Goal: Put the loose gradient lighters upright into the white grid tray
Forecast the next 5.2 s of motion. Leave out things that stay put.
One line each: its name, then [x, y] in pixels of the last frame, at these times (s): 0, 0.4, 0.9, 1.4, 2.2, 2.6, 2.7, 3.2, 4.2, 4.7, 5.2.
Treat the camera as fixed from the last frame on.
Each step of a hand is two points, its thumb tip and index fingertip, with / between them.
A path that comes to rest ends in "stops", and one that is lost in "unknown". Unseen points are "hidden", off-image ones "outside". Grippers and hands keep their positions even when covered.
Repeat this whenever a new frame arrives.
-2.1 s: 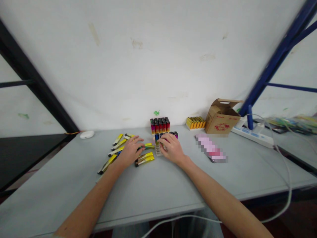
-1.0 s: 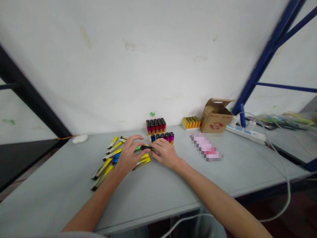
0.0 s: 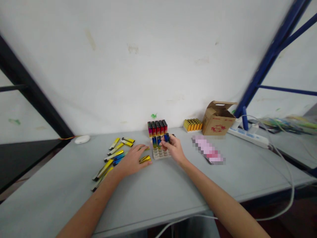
blue-to-gold gradient lighter: [166, 140] [171, 138] [171, 141] [169, 141] [158, 144] stops
blue-to-gold gradient lighter: [117, 161] [117, 161] [117, 161] [117, 161] [117, 161] [117, 161] [117, 161] [119, 159] [122, 155] [135, 150] [149, 145]
left hand: [151, 161]/[149, 149] [150, 163]/[150, 152] [151, 162]/[150, 153] [151, 162]/[150, 153] [151, 162]/[150, 153] [151, 162]/[150, 153] [151, 162]/[150, 153] [141, 150]/[141, 147] [130, 158]/[129, 157] [135, 148]/[135, 148] [144, 143]/[144, 140]
right hand: [162, 141]/[163, 140] [174, 130]/[168, 137] [171, 135]/[171, 142] [169, 134]/[166, 142] [156, 148]/[154, 144] [157, 145]/[155, 141] [157, 145]/[154, 141] [157, 143]/[155, 140] [165, 141]/[163, 131] [166, 140]/[164, 135] [150, 153]/[149, 148]

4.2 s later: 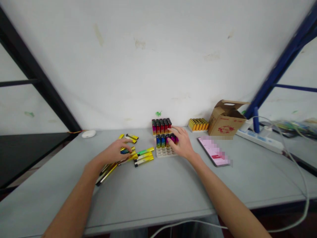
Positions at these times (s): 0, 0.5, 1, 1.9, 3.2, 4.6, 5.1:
blue-to-gold gradient lighter: [126, 151] [138, 147] [152, 142] [174, 136] [179, 141] [182, 134] [179, 142]
left hand: [133, 154]/[132, 153] [138, 145]/[139, 145] [148, 140]/[148, 138] [159, 151]/[160, 157] [157, 152]/[160, 157] [156, 152]/[157, 155] [155, 151]/[156, 154]
right hand: [169, 139]/[168, 129] [170, 139]/[168, 134] [153, 151]/[152, 145] [176, 130]/[170, 130] [177, 135]/[178, 145] [178, 135]/[177, 133] [177, 144]/[175, 140]

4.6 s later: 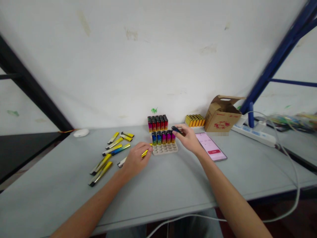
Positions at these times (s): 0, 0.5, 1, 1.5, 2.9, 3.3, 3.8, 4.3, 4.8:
blue-to-gold gradient lighter: [177, 130] [175, 139] stops
silver-to-gold gradient lighter: [142, 160] [142, 160] [142, 160] [142, 160] [145, 142] [148, 142] [157, 142] [171, 139] [178, 136]
left hand: [151, 149]/[153, 152] [150, 148]/[152, 151] [148, 151]/[147, 149] [144, 160]/[140, 156] [147, 143]/[146, 142] [149, 145]/[148, 144] [156, 147]/[158, 146] [157, 147]/[159, 152] [147, 145]/[149, 148]
right hand: [174, 132]/[173, 129] [173, 141]/[171, 137] [175, 139]/[175, 133] [175, 134]/[176, 132] [152, 154]/[151, 154] [151, 152]/[154, 147] [160, 139]/[160, 138] [169, 138]/[165, 141] [178, 128]/[175, 136]

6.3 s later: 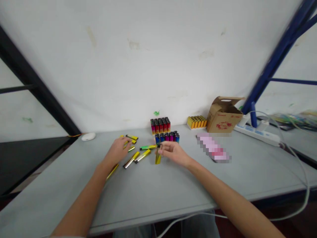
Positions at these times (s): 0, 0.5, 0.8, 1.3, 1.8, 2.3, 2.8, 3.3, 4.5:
blue-to-gold gradient lighter: [130, 150] [131, 147] [132, 145] [149, 148] [156, 150] [161, 151] [173, 140] [177, 139] [180, 138]
silver-to-gold gradient lighter: [158, 155] [150, 159] [149, 158] [149, 154] stops
right hand: [158, 152]/[159, 151] [155, 163]/[150, 162] [156, 164]/[149, 166] [164, 153]/[154, 151] [160, 147]/[158, 149] [160, 144]/[161, 147] [169, 134]/[166, 138] [178, 128]/[170, 139] [178, 132]/[180, 140]

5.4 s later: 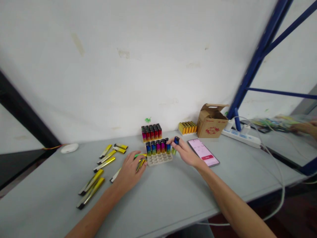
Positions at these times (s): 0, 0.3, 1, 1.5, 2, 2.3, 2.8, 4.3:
blue-to-gold gradient lighter: [175, 145] [171, 148] [165, 149] stops
left hand: [145, 162]/[146, 159] [144, 161]/[144, 158] [146, 165]/[143, 156] [142, 165]/[142, 157] [134, 157]/[137, 154] [133, 157]/[136, 152] [131, 156]/[133, 154] [137, 163]/[136, 164]
right hand: [173, 144]/[169, 145] [168, 151]/[165, 140] [165, 151]/[162, 147] [168, 147]/[164, 143] [172, 147]/[168, 140] stops

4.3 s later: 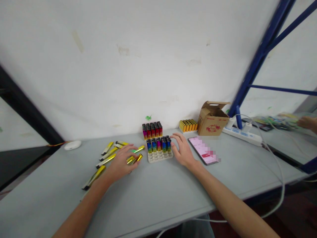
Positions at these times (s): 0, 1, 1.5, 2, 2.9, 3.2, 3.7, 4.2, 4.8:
silver-to-gold gradient lighter: [137, 161] [151, 160] [154, 158] [175, 144] [173, 146] [173, 148] [172, 148] [172, 147] [167, 147]
left hand: [138, 160]/[137, 161] [151, 164]/[151, 163] [154, 166]/[153, 171] [146, 159]/[147, 162] [135, 155]/[133, 150] [136, 155]/[134, 151] [136, 154]/[136, 151] stops
right hand: [172, 144]/[170, 138] [158, 164]/[156, 164] [158, 157]/[153, 159] [176, 135]/[170, 137] [176, 135]/[174, 147] [174, 140]/[175, 149] [173, 143]/[173, 148] [172, 142]/[171, 148] [171, 142]/[166, 143]

